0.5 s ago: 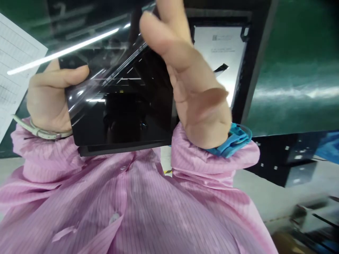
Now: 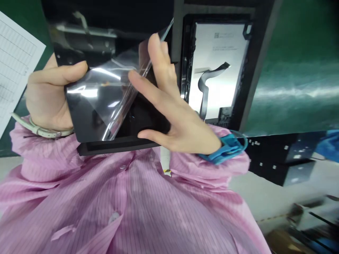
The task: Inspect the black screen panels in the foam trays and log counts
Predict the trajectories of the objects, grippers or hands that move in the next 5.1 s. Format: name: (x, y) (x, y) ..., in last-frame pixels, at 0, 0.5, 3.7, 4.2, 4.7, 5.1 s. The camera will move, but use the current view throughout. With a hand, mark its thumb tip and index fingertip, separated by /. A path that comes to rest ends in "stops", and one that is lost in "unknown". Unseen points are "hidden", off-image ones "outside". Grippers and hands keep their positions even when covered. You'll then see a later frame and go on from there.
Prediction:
black screen panel with protective film: (115, 58) (116, 58) hidden (118, 92) hidden hidden
black screen panel with protective film: hidden hidden (165, 69) hidden (112, 15) (91, 47)
left hand: (84, 67)/(83, 18) (78, 64)/(75, 21) unknown
right hand: (135, 138)/(118, 79) (160, 120)/(195, 30) (188, 84)/(204, 44) unknown

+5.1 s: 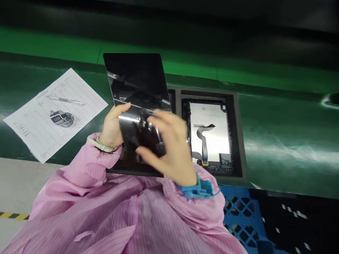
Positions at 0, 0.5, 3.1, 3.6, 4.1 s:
black screen panel with protective film: (140, 109) (139, 110) (142, 92) (145, 97) (148, 102)
left hand: (130, 102)/(128, 109) (112, 91)/(130, 93) (116, 109)/(116, 108) unknown
right hand: (139, 143)/(147, 120) (150, 126)/(151, 130) (211, 129)/(182, 144) (181, 144)/(181, 146) (127, 166)/(131, 154)

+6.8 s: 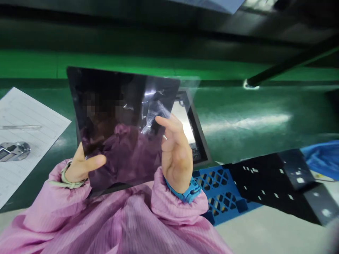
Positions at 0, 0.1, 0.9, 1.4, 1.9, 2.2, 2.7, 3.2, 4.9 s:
black screen panel with protective film: (124, 131) (124, 134) (128, 136) (131, 135) (108, 142) (111, 144) (120, 146) (118, 150) hidden
black screen panel with protective film: (185, 123) (185, 123) (185, 123) (185, 123) (185, 123) (185, 123) (185, 123) (185, 142) hidden
left hand: (106, 154)/(102, 132) (112, 157)/(104, 141) (113, 169)/(110, 144) (114, 161)/(118, 136) (92, 140)/(102, 132) (99, 144)/(104, 138) (104, 146)/(89, 123) (97, 145)/(82, 117) (102, 156)/(103, 140)
right hand: (177, 146)/(158, 120) (166, 147)/(158, 125) (166, 143)/(170, 151) (153, 126)/(166, 114) (167, 136)/(162, 130) (175, 133)/(189, 124) (154, 140)/(164, 127) (161, 143)/(160, 129) (160, 92)/(160, 94)

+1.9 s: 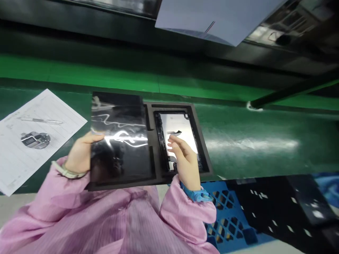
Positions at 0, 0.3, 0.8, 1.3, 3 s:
black screen panel with protective film: (121, 140) (122, 143) (129, 146) (127, 149) hidden
black screen panel with protective film: (177, 140) (177, 140) (177, 140) (178, 140) (131, 136)
left hand: (107, 137)/(115, 132) (111, 142)/(115, 138) (116, 143)/(104, 124) (112, 142)/(101, 117) (114, 152)/(115, 139)
right hand: (173, 143)/(168, 137) (180, 143)/(194, 136) (159, 147)/(170, 136) (166, 150)/(166, 137) (170, 103)/(170, 105)

